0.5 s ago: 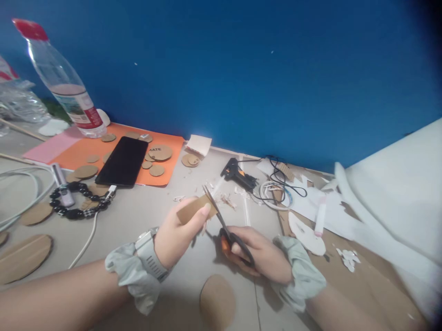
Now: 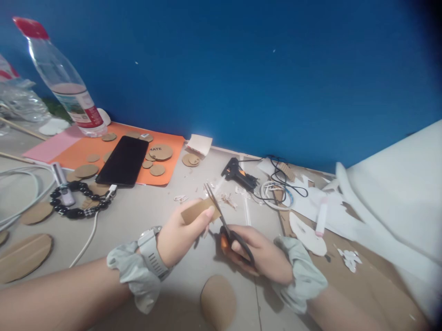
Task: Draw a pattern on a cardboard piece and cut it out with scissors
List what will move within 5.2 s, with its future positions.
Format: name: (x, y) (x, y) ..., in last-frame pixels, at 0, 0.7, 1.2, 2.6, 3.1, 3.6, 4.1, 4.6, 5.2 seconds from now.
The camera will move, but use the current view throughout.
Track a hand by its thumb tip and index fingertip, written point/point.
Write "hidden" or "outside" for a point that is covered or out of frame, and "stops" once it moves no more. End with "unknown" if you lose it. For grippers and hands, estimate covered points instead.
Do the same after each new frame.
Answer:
black and orange scissors: (226, 228) (226, 227) (225, 225) (228, 230) (227, 227) (232, 219) (247, 216) (230, 229) (229, 232)
small rectangular cardboard piece: (200, 211) (202, 213) (201, 212) (205, 216) (206, 215) (208, 216) (212, 223) (200, 212) (199, 213)
left hand: (212, 207)/(206, 224) (214, 209)/(207, 227) (214, 209)/(208, 226) (215, 210)/(219, 215) (215, 210)/(219, 216) (218, 211)/(216, 220) (230, 230)/(220, 230) (217, 211)/(209, 231) (214, 210)/(209, 227)
right hand: (228, 240)/(228, 252) (225, 238)/(227, 250) (223, 237)/(230, 250) (232, 239)/(227, 251) (229, 238)/(226, 248) (226, 226)/(228, 239) (229, 224)/(233, 229) (243, 240)/(225, 251) (240, 246)/(226, 257)

